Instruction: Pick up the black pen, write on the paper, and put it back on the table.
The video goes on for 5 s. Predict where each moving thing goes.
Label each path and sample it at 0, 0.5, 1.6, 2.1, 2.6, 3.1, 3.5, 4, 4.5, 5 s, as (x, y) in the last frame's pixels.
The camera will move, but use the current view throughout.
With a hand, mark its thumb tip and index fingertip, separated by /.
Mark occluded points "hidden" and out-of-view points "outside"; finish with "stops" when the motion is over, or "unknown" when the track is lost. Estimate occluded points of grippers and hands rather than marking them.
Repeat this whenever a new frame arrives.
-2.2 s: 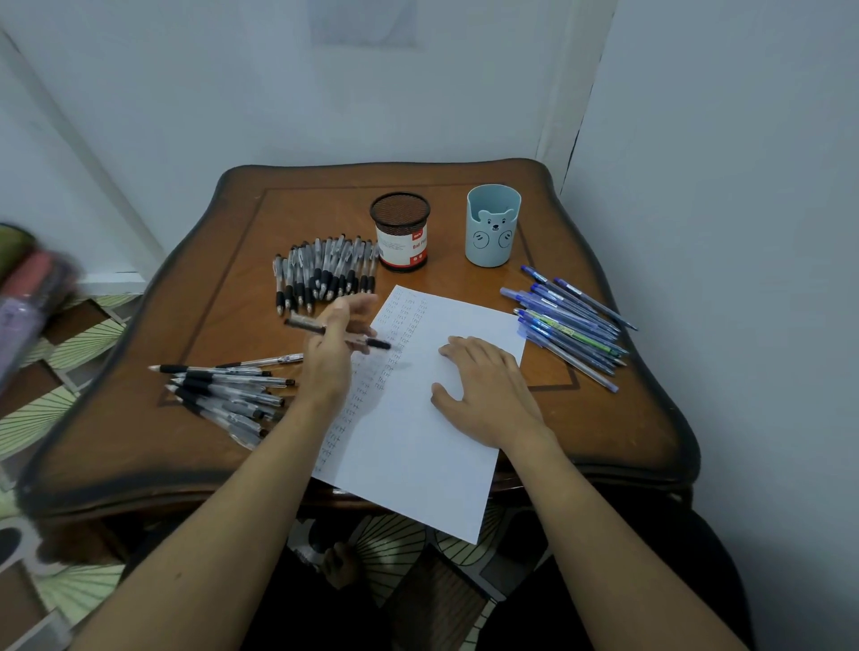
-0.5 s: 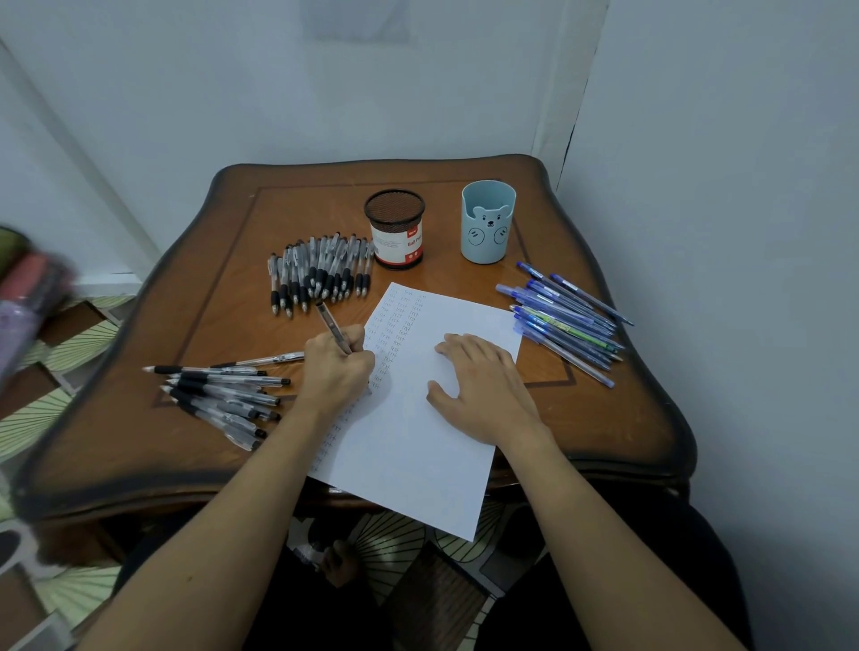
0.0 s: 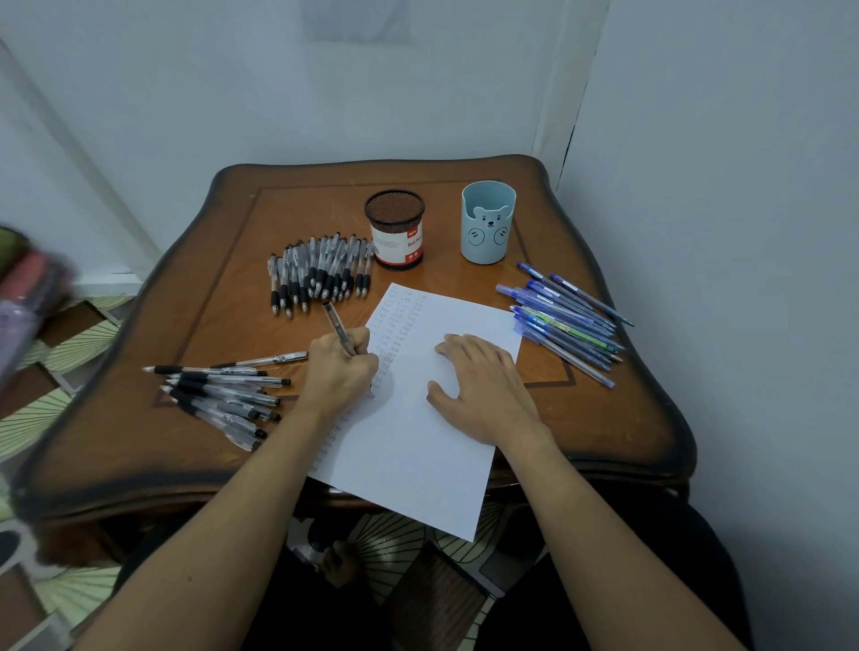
black grip pen: (345, 341) (328, 336) (271, 280) (256, 284) (239, 288) stops
black grip pen: (260, 361) (260, 361) (260, 361) (260, 361) (276, 342) (289, 325) (324, 327) (338, 342) (326, 347) (337, 346)
left hand: (361, 366)/(350, 369) (362, 345)/(362, 344) (275, 289)/(275, 289) (290, 292)/(277, 262) (296, 356)/(291, 339) (341, 298)/(338, 309) (371, 306)/(371, 322) (358, 313)/(379, 331) (353, 372)/(338, 374) (349, 371)/(342, 371)

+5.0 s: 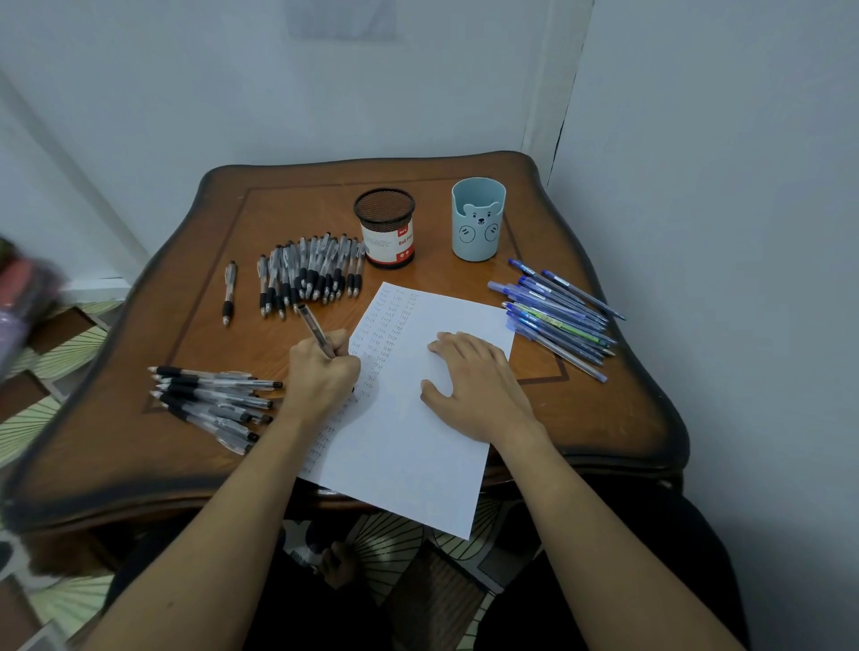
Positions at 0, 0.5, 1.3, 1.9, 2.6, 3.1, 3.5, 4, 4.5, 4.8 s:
black grip pen: (326, 348) (331, 351) (336, 354) (341, 340) (248, 290) stops
white sheet of paper: (403, 399) (403, 399) (403, 399) (403, 399) (403, 399) (403, 399) (405, 398) (394, 376) stops
left hand: (342, 372)/(334, 372) (343, 370)/(337, 373) (350, 375)/(343, 377) (342, 300)/(361, 325) (242, 288)/(251, 303) (260, 308)/(250, 276) (382, 356)/(393, 334) (382, 352)/(380, 326) (347, 348)/(357, 335) (280, 375)/(291, 364)
right hand: (424, 376)/(429, 340) (425, 376)/(430, 340) (424, 376)/(429, 340) (423, 377)/(429, 340) (423, 376)/(428, 340) (423, 376)/(429, 340) (424, 381)/(430, 333) (413, 382)/(413, 346) stops

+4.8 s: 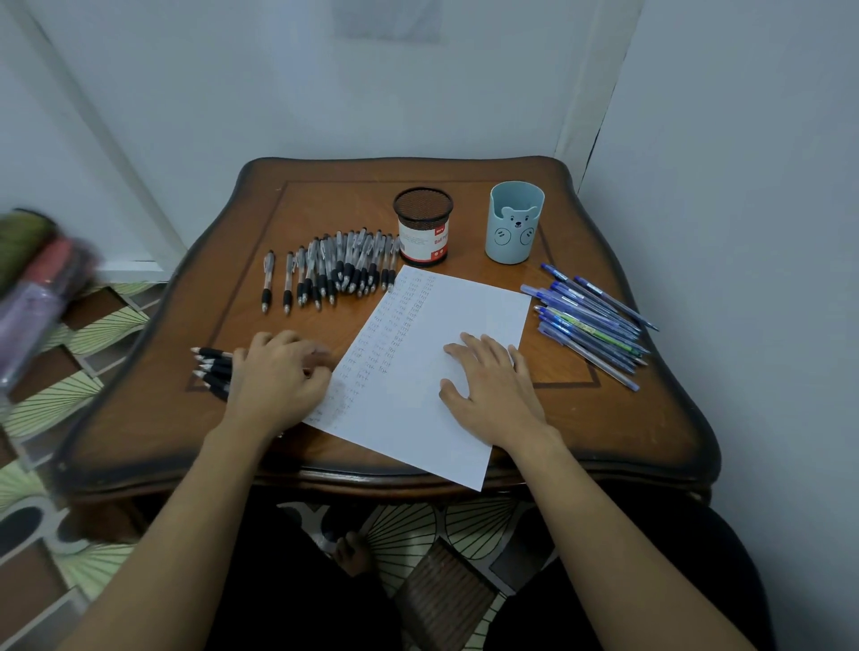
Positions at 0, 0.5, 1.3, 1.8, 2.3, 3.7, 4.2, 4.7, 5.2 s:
black grip pen: (272, 361) (281, 350) (364, 304) (354, 331) (339, 327) (355, 329) (355, 330) (369, 330) (310, 290)
left hand: (318, 363)/(328, 353) (315, 345)/(321, 337) (383, 290)/(389, 273) (400, 323)/(388, 329) (368, 344)/(352, 351) (367, 348)/(362, 354) (368, 348)/(361, 354) (370, 296)/(383, 309) (307, 260)/(322, 276)

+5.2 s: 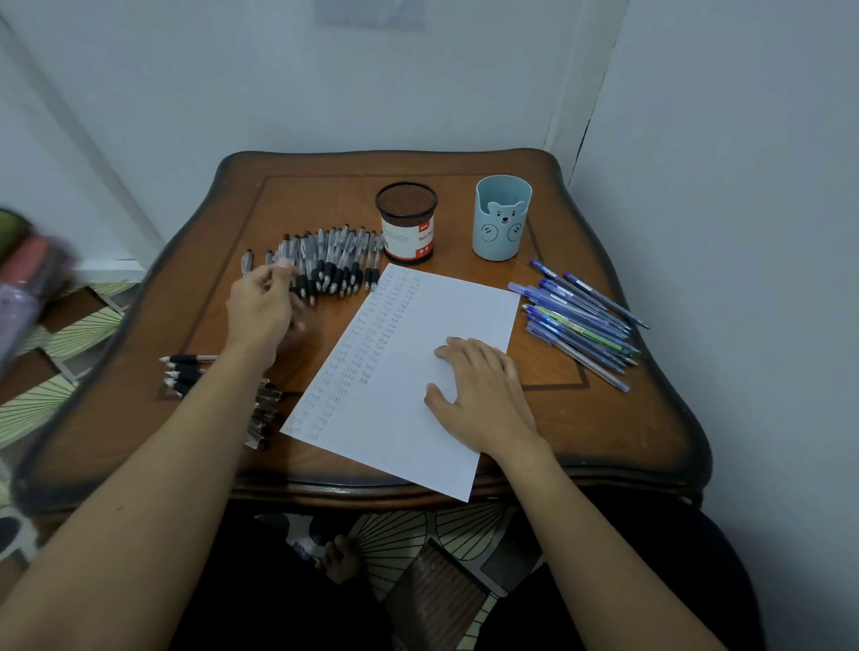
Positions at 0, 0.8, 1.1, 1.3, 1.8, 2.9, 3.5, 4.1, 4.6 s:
black grip pen: (287, 291) (253, 283) stops
black grip pen: (217, 358) (217, 358) (220, 357) (221, 356) (274, 322) (320, 335) (312, 341) (323, 341) (325, 340)
left hand: (283, 260)/(300, 276) (273, 302)/(269, 271) (290, 354)/(304, 350) (271, 359)/(273, 343) (310, 312)/(322, 302) (325, 298)/(366, 320) (348, 358)/(333, 362) (338, 364)/(337, 366) (339, 363)/(337, 366)

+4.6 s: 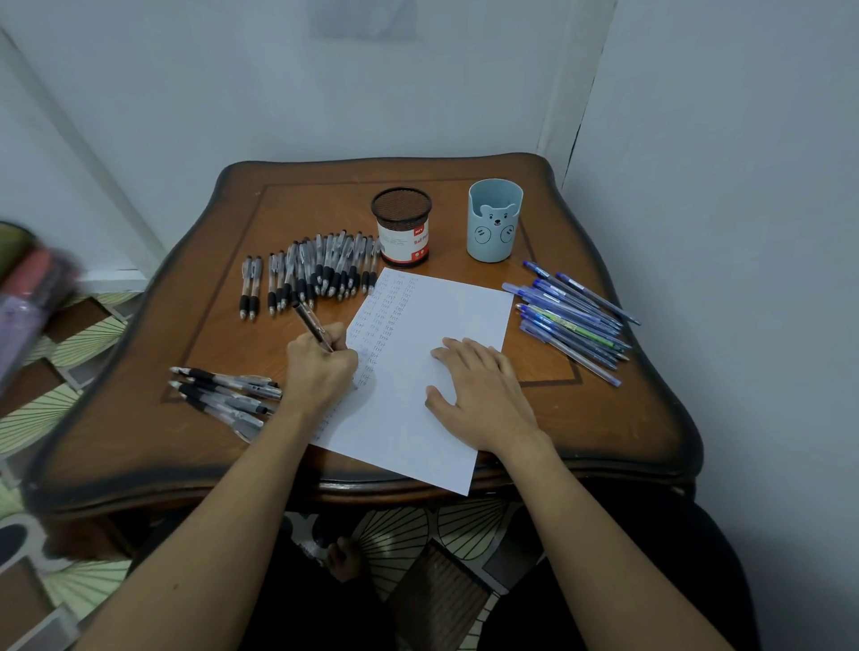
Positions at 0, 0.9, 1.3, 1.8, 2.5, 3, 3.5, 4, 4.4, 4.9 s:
black grip pen: (323, 341) (324, 345) (324, 335) (271, 288) (264, 280) stops
black grip pen: (238, 380) (238, 380) (238, 380) hidden hidden hidden (257, 342) (310, 344) (332, 339) (322, 355)
left hand: (337, 364)/(336, 366) (344, 367)/(336, 370) (331, 300)/(346, 314) (266, 265)/(267, 263) (272, 299)/(271, 274) (266, 380)/(274, 372) (274, 344)/(281, 328) (364, 333)/(337, 360) (353, 321)/(374, 306) (372, 354)/(365, 352)

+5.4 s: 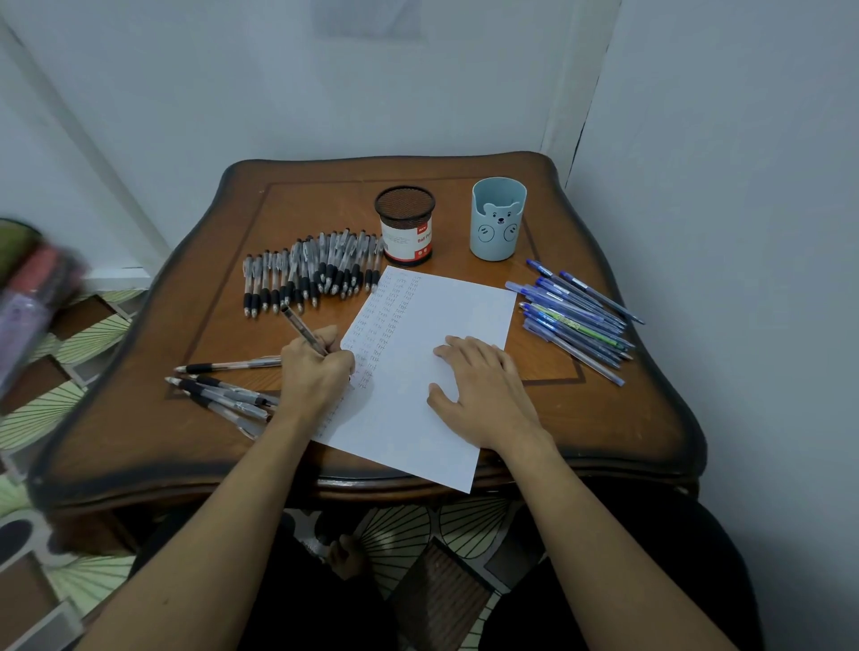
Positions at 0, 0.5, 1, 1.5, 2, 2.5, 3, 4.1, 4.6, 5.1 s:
black grip pen: (317, 345) (324, 346) (329, 349) (334, 351) (319, 328) (280, 291) (259, 280) stops
black grip pen: (231, 365) (231, 365) (231, 365) (231, 365) (231, 365) (231, 365) (231, 365) (295, 325) (335, 340) (325, 355)
left hand: (340, 365)/(333, 371) (342, 367)/(336, 370) (347, 365)/(338, 372) (351, 368)/(340, 372) (355, 336)/(357, 331) (282, 285)/(290, 284) (277, 298)/(263, 254) (325, 315)/(328, 301) (366, 315)/(381, 323) (322, 316)/(351, 301)

